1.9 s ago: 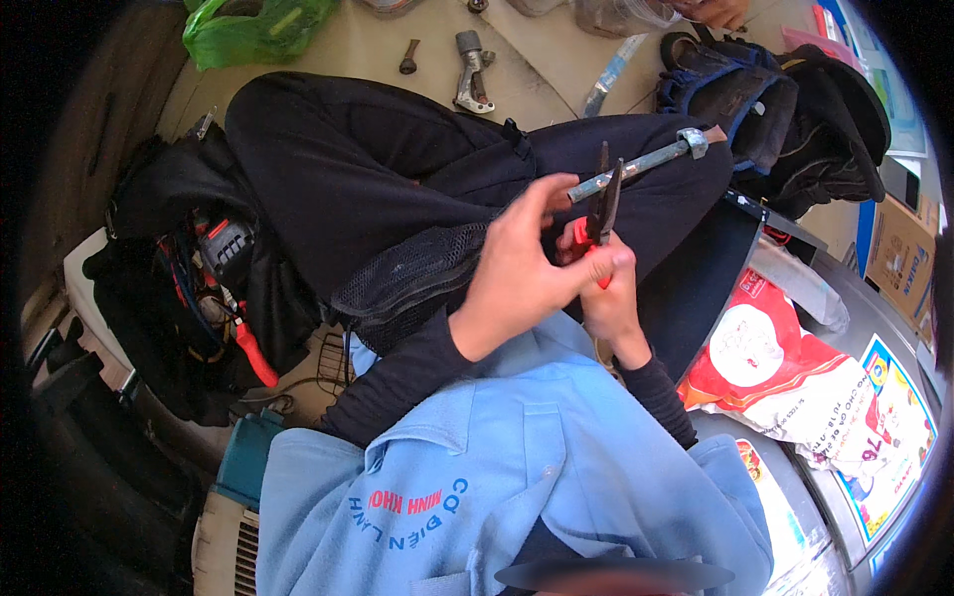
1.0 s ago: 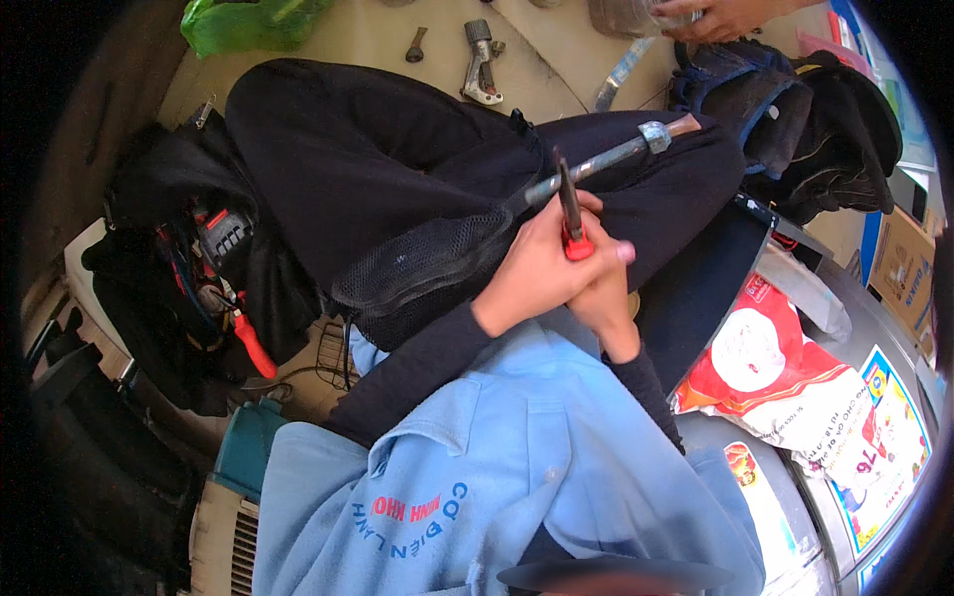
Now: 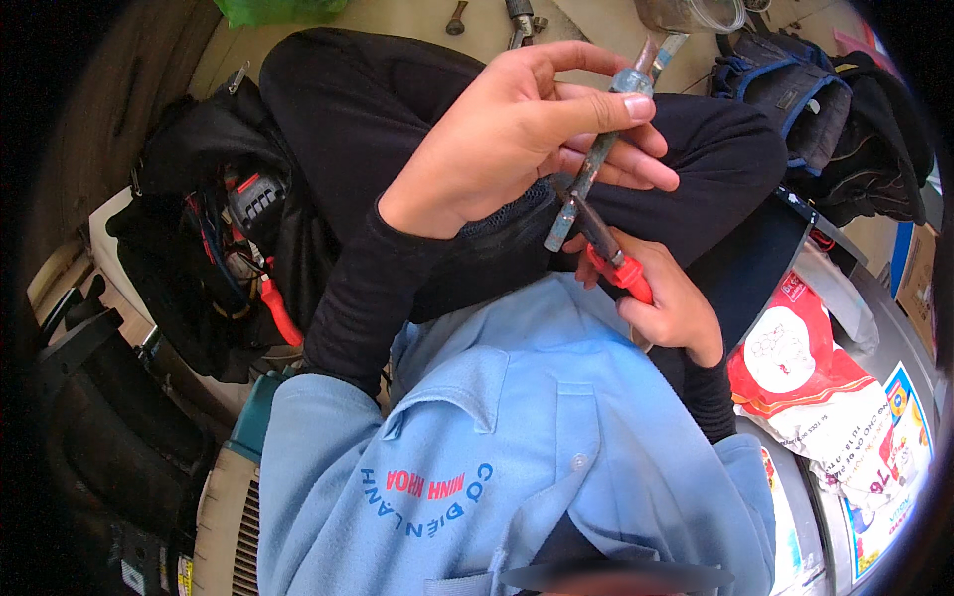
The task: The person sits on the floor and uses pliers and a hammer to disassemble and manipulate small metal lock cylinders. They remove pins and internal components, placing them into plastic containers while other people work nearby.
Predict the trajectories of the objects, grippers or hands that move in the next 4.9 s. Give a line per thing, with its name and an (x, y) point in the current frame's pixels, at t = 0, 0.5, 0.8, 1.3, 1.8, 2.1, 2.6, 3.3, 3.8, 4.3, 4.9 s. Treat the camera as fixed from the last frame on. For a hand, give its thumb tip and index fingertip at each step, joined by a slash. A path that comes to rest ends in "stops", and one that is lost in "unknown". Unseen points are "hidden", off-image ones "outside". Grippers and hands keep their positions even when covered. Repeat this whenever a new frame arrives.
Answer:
red-handled long-nose pliers: (605, 249) (599, 255) (596, 247) (670, 274) stops
short metal tube with hex nut: (602, 145) (600, 172) (555, 151) (593, 253) (589, 256) (580, 347) (594, 407) (578, 270) (543, 297) (574, 290) (564, 260)
left hand: (651, 102)/(650, 85) (654, 141)/(639, 132) (595, 87)/(605, 97) (657, 207)/(653, 258) (597, 239)/(581, 295) (564, 392)/(536, 347) (540, 417)/(524, 392) (576, 291)/(575, 228) (600, 388)/(593, 370) (645, 259)/(624, 314) (651, 271)/(632, 309)
right hand: (625, 306)/(581, 252) (606, 285)/(599, 260) (612, 288)/(606, 247) (671, 180)/(662, 219) (640, 269)/(641, 212) (623, 342)/(639, 328) (613, 425)/(635, 396) (592, 304)/(590, 285) (584, 319)/(554, 308) (551, 324)/(543, 267) (557, 280)/(557, 239)

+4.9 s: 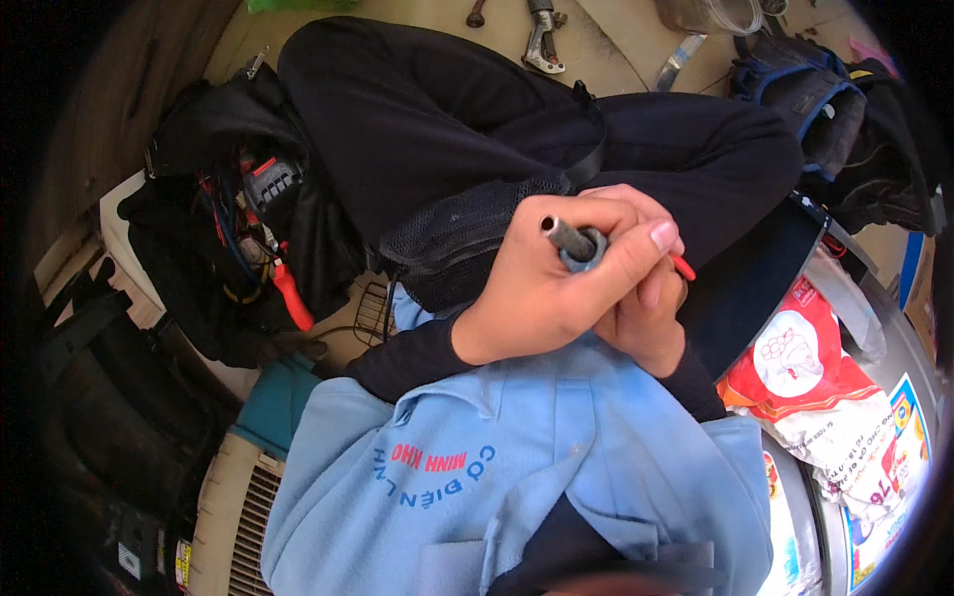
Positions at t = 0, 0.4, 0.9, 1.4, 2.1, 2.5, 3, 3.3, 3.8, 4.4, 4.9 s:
red-handled long-nose pliers: (681, 267) (681, 267) (681, 267) (681, 267) (625, 247) (631, 252) (666, 243) (637, 222) (625, 218) (628, 244) (649, 213)
short metal tube with hex nut: (584, 250) (589, 232) (558, 226) (558, 164) (529, 144) (522, 151) (528, 189) (536, 201) (565, 179) (568, 200) (559, 187)
left hand: (670, 264)/(649, 301) (671, 243)/(642, 270) (641, 199)/(583, 293) (512, 58)/(532, 143) (456, 82)/(508, 92) (442, 82)/(506, 94) (508, 111)/(588, 150) (551, 130)/(593, 181) (585, 188)/(586, 211) (586, 206)/(586, 236) (574, 212)/(564, 164)
right hand: (575, 271)/(577, 229) (578, 267)/(584, 228) (590, 291)/(558, 298) (617, 226)/(593, 209) (636, 285)/(653, 265) (641, 281)/(655, 267) (655, 289)/(642, 273) (629, 270)/(621, 239) (625, 257)/(624, 238) (626, 278)/(628, 254) (644, 254)/(647, 232)

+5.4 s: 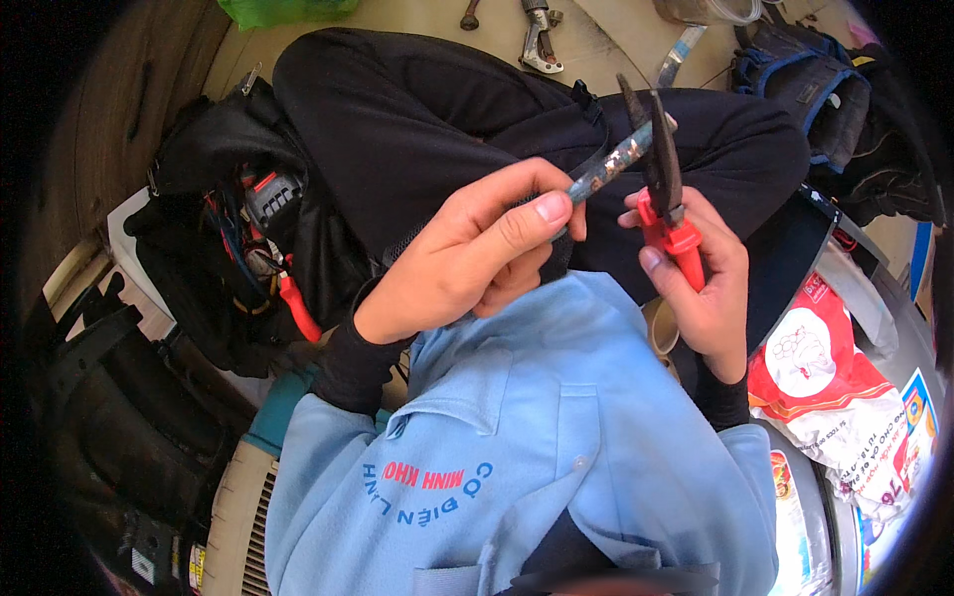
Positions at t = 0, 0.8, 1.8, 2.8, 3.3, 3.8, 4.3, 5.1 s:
red-handled long-nose pliers: (666, 212) (653, 217) (645, 245) (632, 262) (631, 250) (624, 250) (634, 244) (633, 252)
short metal tube with hex nut: (575, 194) (558, 182) (591, 219) (577, 237) (581, 225) (582, 221) (597, 217) (589, 223)
left hand: (561, 200)/(576, 224) (548, 188)/(560, 229) (582, 229)/(578, 256) (583, 252)/(580, 230) (580, 245)/(577, 224) (581, 237)/(578, 218) (588, 223)/(602, 250) (583, 224)/(587, 263)
right hand: (647, 255)/(640, 225) (650, 257)/(647, 233) (615, 257)/(633, 255) (624, 298)/(601, 236) (609, 279)/(611, 249) (591, 256)/(604, 250) (616, 285)/(599, 226) (629, 295)/(608, 245)

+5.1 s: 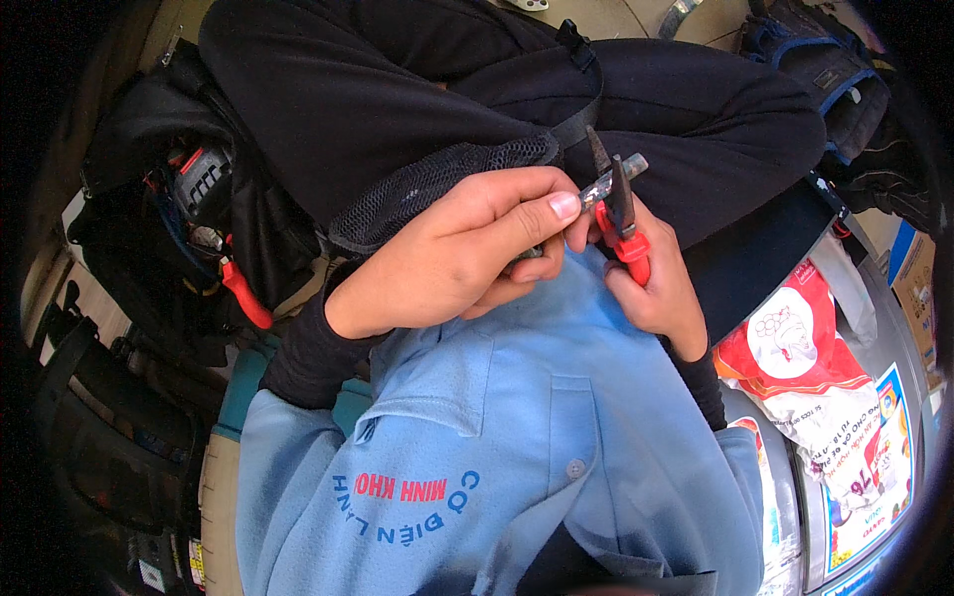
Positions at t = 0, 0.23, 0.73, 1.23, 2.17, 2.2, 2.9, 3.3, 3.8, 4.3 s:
red-handled long-nose pliers: (622, 222) (619, 221) (613, 230) (615, 236) (608, 236) (608, 236) (609, 233) (618, 227) (614, 232) (605, 227)
left hand: (575, 203)/(576, 249) (578, 200)/(578, 246) (583, 206)/(580, 253) (585, 213)/(581, 257) (571, 224)/(563, 229) (572, 224)/(564, 228) (577, 226)/(570, 218) (574, 207)/(583, 243) (577, 209)/(577, 258) (573, 209)/(564, 251)
right hand: (615, 270)/(594, 212) (615, 273)/(589, 211) (614, 275)/(597, 209) (607, 277)/(593, 224) (606, 278)/(587, 229) (605, 280)/(584, 229) (603, 273)/(589, 230) (610, 285)/(581, 212) (607, 275)/(592, 224) (598, 267)/(587, 228)

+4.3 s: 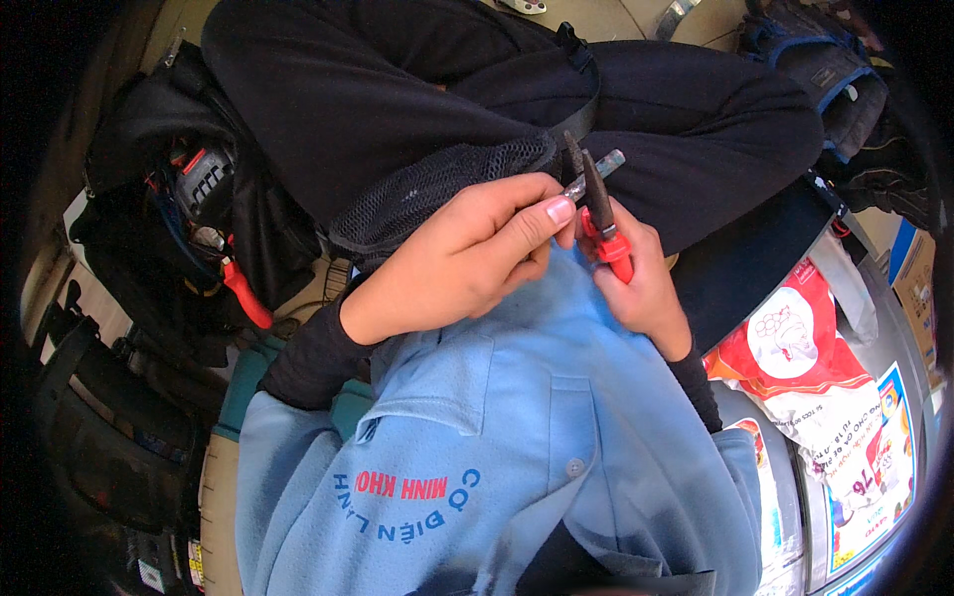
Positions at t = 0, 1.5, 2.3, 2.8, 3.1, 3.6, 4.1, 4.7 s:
red-handled long-nose pliers: (604, 226) (614, 185) (659, 288) stops
short metal tube with hex nut: (569, 194) (585, 147) outside (432, 103) (532, 146) (541, 143) (495, 27) outside
left hand: (570, 208)/(563, 250) (557, 168)/(578, 154) (464, 146)/outside unknown
right hand: (597, 267)/(586, 228) (620, 243)/(609, 164) (522, 177)/(534, 155) (572, 249)/(545, 257) (561, 200)/(565, 151) (527, 168)/(501, 101) (500, 89)/(517, 63) outside

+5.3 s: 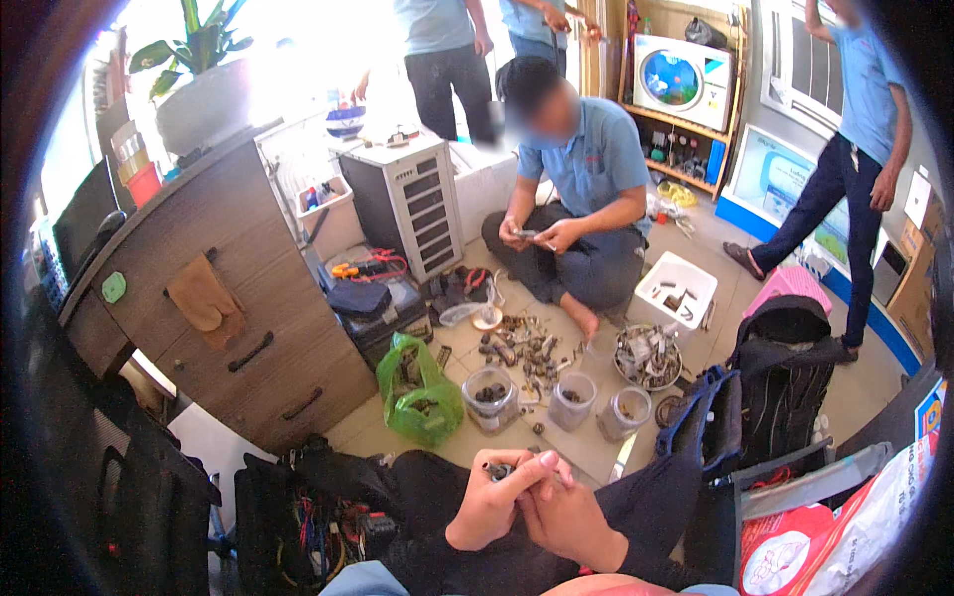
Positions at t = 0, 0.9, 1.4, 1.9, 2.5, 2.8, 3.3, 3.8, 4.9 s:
short metal tube with hex nut: (502, 474) (499, 497) (506, 507) (497, 506) (536, 494) (541, 512) (537, 521) (534, 552) (535, 540)
left hand: (545, 459)/(544, 498) (535, 484)/(512, 516) (542, 492)/(523, 524) (531, 487)/(515, 521) (547, 512)/(553, 485) (539, 517)/(540, 504) (543, 538)/(535, 538) (551, 575)/(526, 590) (554, 553)/(545, 558)
right hand: (518, 501)/(526, 486) (513, 529)/(514, 529) (519, 538)/(521, 536) (512, 536)/(518, 531) (533, 510)/(520, 510) (548, 508)/(553, 489) (530, 523)/(541, 500) (534, 539)/(522, 544) (522, 540)/(534, 522)

